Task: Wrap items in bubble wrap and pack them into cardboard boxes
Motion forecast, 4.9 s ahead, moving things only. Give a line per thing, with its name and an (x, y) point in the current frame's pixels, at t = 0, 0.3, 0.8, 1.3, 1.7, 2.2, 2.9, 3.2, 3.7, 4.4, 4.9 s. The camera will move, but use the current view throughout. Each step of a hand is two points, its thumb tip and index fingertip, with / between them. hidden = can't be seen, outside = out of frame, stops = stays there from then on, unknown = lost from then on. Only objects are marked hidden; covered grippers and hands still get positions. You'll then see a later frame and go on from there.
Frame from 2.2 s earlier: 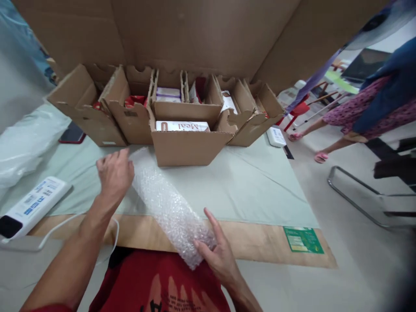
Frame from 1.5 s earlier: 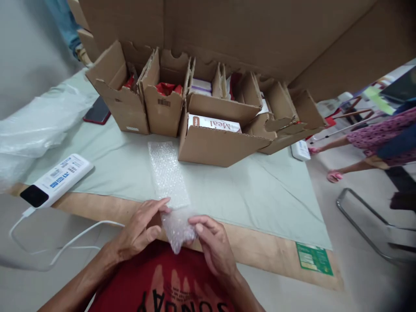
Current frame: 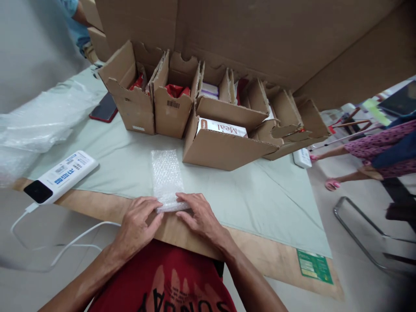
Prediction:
bubble wrap sheet: (168, 184) (169, 186) (169, 187) (168, 180) (172, 206) (212, 218) (264, 129) (260, 129) (251, 137) (257, 140) (257, 140)
cardboard box with Super Meal carton: (224, 141) (224, 141) (224, 141) (224, 141) (224, 141) (224, 141) (224, 141) (224, 141) (224, 141) (227, 146) (228, 162)
left hand: (158, 209)/(162, 207) (155, 202)/(157, 199) (158, 205)/(161, 197) (153, 193)/(146, 180) (173, 204)/(172, 191) (196, 208)/(195, 191) (195, 197)/(198, 190) (194, 199)/(197, 192) (198, 196)/(200, 187) (217, 148)/(203, 125) (206, 176)/(193, 147)
right hand: (177, 210)/(173, 195) (178, 198)/(175, 184) (176, 203)/(170, 198) (175, 195)/(170, 186) (188, 203)/(187, 191) (228, 216)/(230, 209) (275, 132)/(278, 124) (265, 127)/(267, 118) (248, 138)/(254, 128) (248, 158)/(249, 148) (258, 189)/(259, 177)

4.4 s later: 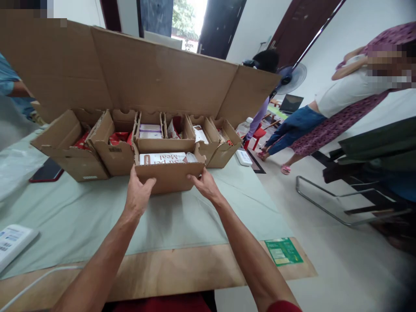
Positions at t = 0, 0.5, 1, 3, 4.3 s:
cardboard box with Super Meal carton: (169, 170) (164, 184) (201, 204) hidden (244, 143)
left hand: (157, 175)/(143, 159) (146, 203)/(133, 180) (177, 213)/(168, 192) (191, 234)/(197, 216) (193, 233)/(197, 219)
right hand: (188, 174)/(190, 165) (194, 198)/(195, 187) (225, 239)/(235, 214) unknown

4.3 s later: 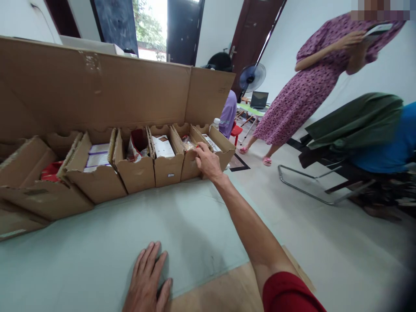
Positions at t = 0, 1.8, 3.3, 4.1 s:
cardboard box with rice cracker bag: (188, 152) (131, 192) stops
bubble wrap sheet: hidden hidden outside (137, 283)
left hand: (162, 273)/(167, 253) (114, 240)/(96, 221) outside/(129, 281) outside/(96, 267)
right hand: (197, 159)/(190, 152) (171, 205)/(173, 200) outside (137, 241)/(142, 237)

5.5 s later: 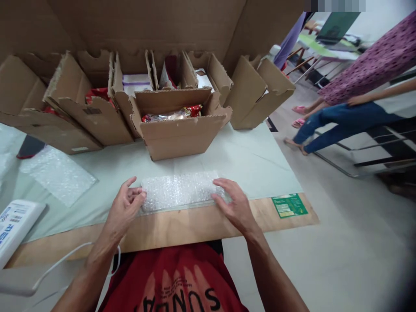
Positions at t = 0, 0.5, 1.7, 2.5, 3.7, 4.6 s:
bubble wrap sheet: (179, 191) (176, 206) (187, 193) (179, 197) (180, 197) (173, 207)
left hand: (147, 190)/(136, 178) (142, 191)/(140, 183) (167, 205)/(170, 190) (145, 222)/(151, 205) (145, 205)/(144, 190) (161, 252)/(177, 217)
right hand: (213, 192)/(210, 182) (211, 188)/(211, 194) (233, 194)/(227, 183) (220, 219)/(209, 210) (211, 184)/(212, 184) (195, 232)/(188, 220)

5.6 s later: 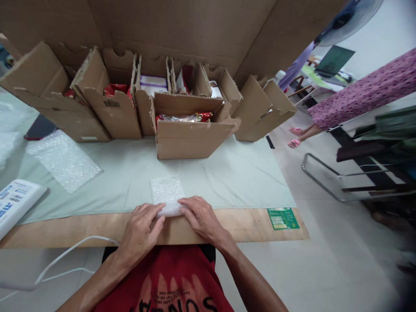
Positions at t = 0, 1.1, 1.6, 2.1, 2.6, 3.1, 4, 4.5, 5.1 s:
cardboard box with rice cracker bag: (191, 130) (191, 130) (193, 127) (194, 127) (195, 128) (201, 157) (205, 167) (268, 155) (255, 139)
bubble wrap sheet: (168, 197) (188, 203) (261, 93) (206, 139) (215, 174) (215, 174) (215, 174) hidden hidden
left hand: (160, 214)/(165, 206) (181, 208)/(189, 197) (173, 140)/(183, 134) (172, 144)/(185, 139) (171, 137)/(152, 114) (174, 168)/(154, 145) (175, 172)/(173, 159) (187, 199)/(193, 182) (186, 199)/(193, 191)
right hand: (183, 208)/(177, 202) (190, 208)/(186, 198) (264, 94)/(273, 83) (216, 132)/(211, 137) (238, 140)/(236, 129) (228, 169)/(228, 160) (232, 199)/(246, 159) (264, 172)/(308, 170) (246, 151)/(289, 154)

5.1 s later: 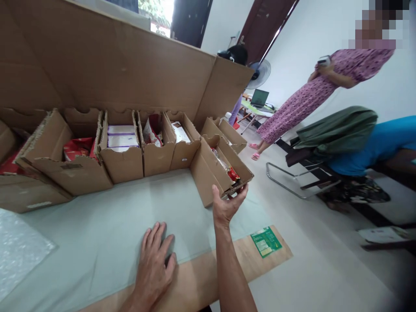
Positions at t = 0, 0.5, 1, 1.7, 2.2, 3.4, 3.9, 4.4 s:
cardboard box with rice cracker bag: (220, 172) (220, 168) (216, 162) (210, 146) stops
cardboard box with white carton: (182, 140) (182, 140) (189, 136) (190, 142) (189, 147) (140, 186) stops
left hand: (166, 251)/(173, 238) (166, 249)/(174, 236) (192, 156)/(194, 136) (194, 155)/(196, 149) (207, 205)/(214, 185) (111, 190)/(85, 172) (117, 293)/(128, 265) (99, 310)/(113, 288)
right hand: (214, 185)/(247, 182) (215, 180)/(247, 176) (206, 187)/(229, 177) (209, 177)/(212, 164) (192, 159)/(189, 156) unknown

